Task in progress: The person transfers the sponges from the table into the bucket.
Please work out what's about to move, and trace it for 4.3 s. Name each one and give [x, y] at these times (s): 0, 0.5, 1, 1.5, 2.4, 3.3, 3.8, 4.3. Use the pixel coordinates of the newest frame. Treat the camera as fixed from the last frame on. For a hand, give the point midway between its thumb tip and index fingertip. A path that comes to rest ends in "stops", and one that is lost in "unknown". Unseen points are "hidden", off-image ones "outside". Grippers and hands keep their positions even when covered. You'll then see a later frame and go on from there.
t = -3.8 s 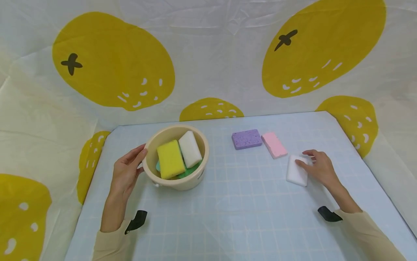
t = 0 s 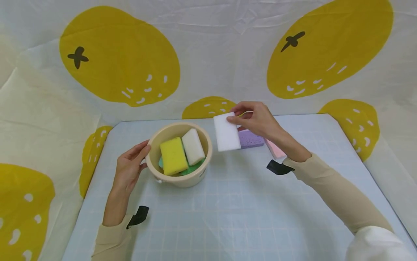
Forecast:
white sponge: [227, 132] [207, 134] [194, 140] [192, 145] stops
right hand: [229, 117] [207, 120] [192, 126] [186, 131] [203, 122] [230, 123] [238, 126] [241, 129]

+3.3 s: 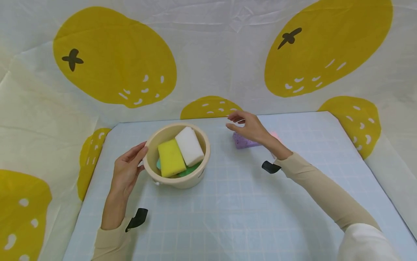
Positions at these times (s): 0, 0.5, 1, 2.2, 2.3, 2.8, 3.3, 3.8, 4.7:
purple speckled sponge: [246, 140] [246, 140] [246, 140] [246, 139] [247, 140] [246, 139] [242, 133] [232, 128] [202, 129]
right hand: [228, 123] [236, 126] [240, 128] [242, 134] [243, 134] [247, 133] [246, 128] [240, 123] [208, 122]

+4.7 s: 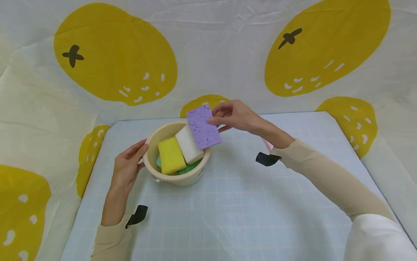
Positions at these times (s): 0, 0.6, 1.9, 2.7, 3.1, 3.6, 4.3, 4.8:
purple speckled sponge: [204, 127] [179, 138] [168, 150] stops
right hand: [210, 120] [184, 130] [169, 142] [186, 130] [199, 127] [217, 126] [241, 129] [253, 132]

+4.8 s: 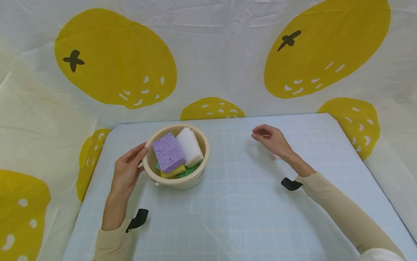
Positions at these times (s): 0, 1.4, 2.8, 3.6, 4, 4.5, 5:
pink sponge: [274, 155] [274, 146] [267, 136] [252, 129] [236, 128] [217, 128] [197, 132]
right hand: [254, 134] [276, 141] [271, 129] [256, 120] [240, 119] [219, 119] [199, 123]

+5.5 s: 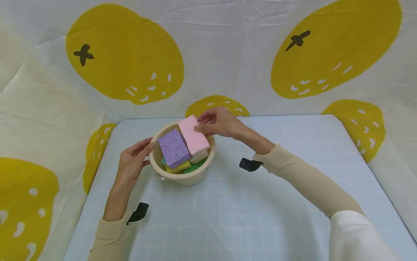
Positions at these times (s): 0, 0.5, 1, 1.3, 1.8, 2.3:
right hand: [195, 126] [195, 132] [205, 127] [217, 125] [239, 128] [256, 132]

